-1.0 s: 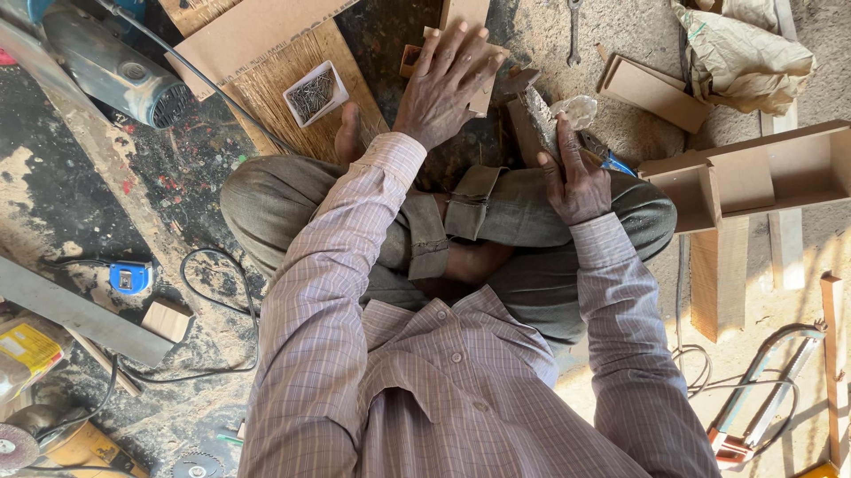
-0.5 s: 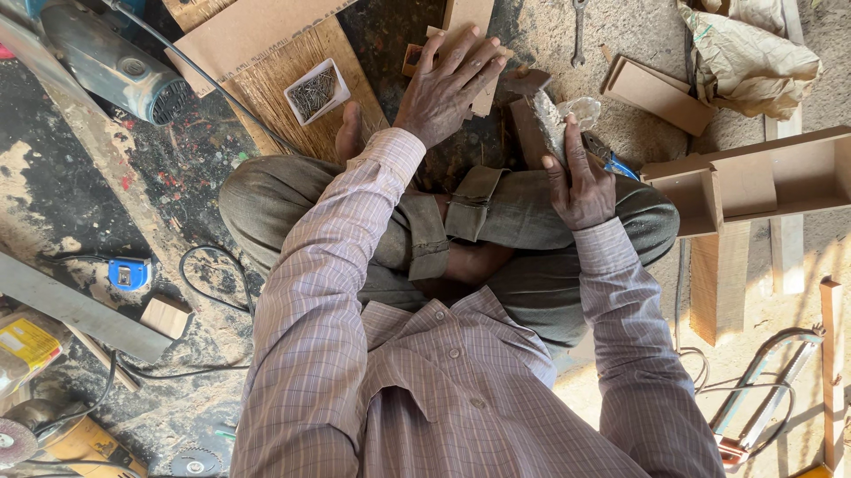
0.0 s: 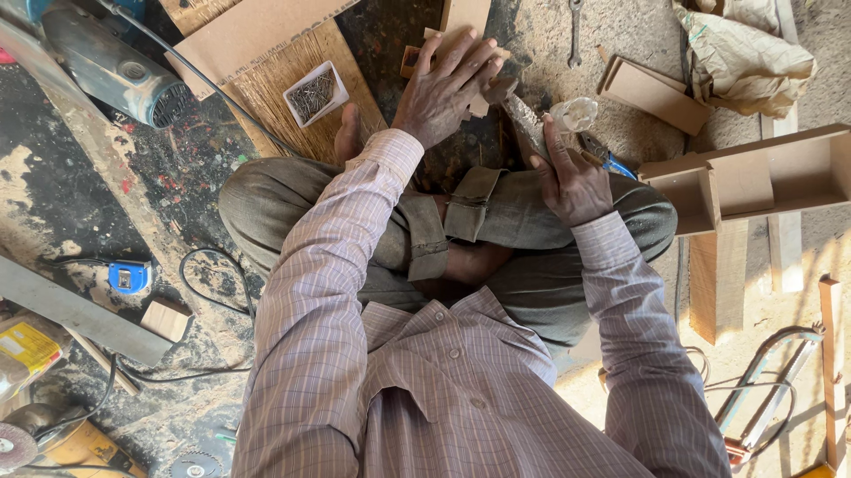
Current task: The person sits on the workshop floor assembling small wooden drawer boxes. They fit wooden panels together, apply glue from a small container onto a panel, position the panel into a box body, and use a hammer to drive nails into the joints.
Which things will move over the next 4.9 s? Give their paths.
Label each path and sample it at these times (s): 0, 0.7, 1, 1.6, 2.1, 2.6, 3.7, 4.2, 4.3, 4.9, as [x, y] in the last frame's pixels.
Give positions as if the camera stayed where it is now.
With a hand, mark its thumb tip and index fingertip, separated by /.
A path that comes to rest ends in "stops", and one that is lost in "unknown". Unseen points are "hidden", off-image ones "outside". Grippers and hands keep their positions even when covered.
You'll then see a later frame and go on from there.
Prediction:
hammer with wrapped handle: [527, 125] [529, 119] [527, 119] [534, 115] [587, 114] [577, 111] [571, 113] stops
small metal nail: hidden hidden hidden hidden hidden hidden hidden [351, 52] [363, 56] [473, 65]
left hand: [464, 93]/[500, 55] [467, 97]/[501, 58] [463, 94]/[499, 56] [465, 92]/[501, 56] [419, 84]/[433, 53] [327, 71]/[321, 67] [315, 73]/[299, 65] [345, 43]/[326, 24] [358, 46]/[342, 26] [472, 64]/[471, 25]
right hand: [539, 155]/[556, 114] [540, 156]/[559, 114] [539, 156]/[556, 115] [543, 153]/[561, 111] [572, 154]/[610, 119] [564, 155]/[598, 121] [557, 155]/[594, 118] stops

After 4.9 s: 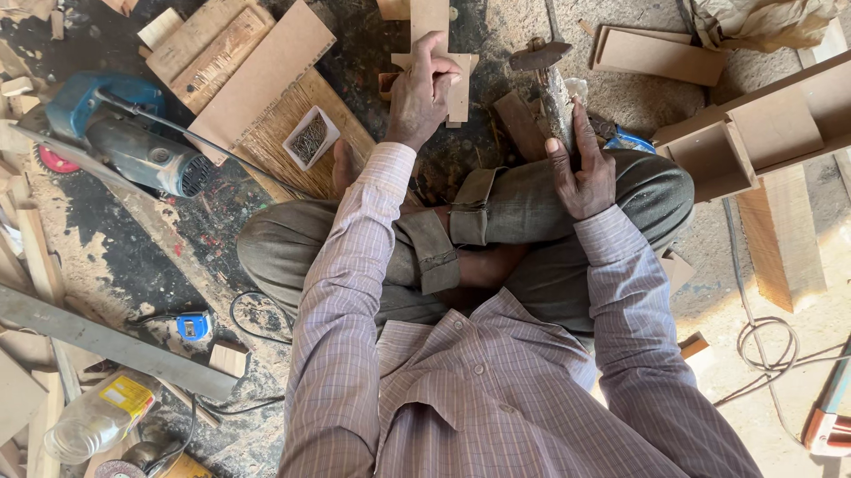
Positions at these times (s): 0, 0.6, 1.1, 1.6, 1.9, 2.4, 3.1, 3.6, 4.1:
hammer with wrapped handle: [555, 97] [553, 98] [554, 99] [537, 104] [516, 95] [522, 94] [519, 96] [525, 84] [517, 90]
left hand: [451, 71]/[439, 35] [455, 71]/[445, 43] [458, 73]/[448, 48] [461, 75]/[451, 57] [462, 74]/[451, 58] [465, 74]/[451, 58] [461, 72]/[450, 54] [461, 84]/[455, 63] [458, 84]/[457, 65]
right hand: [550, 142]/[581, 98] [550, 143]/[581, 101] [551, 144]/[581, 102] [538, 143]/[561, 98] [526, 131]/[541, 84] [527, 129]/[543, 86] [528, 130]/[542, 85] stops

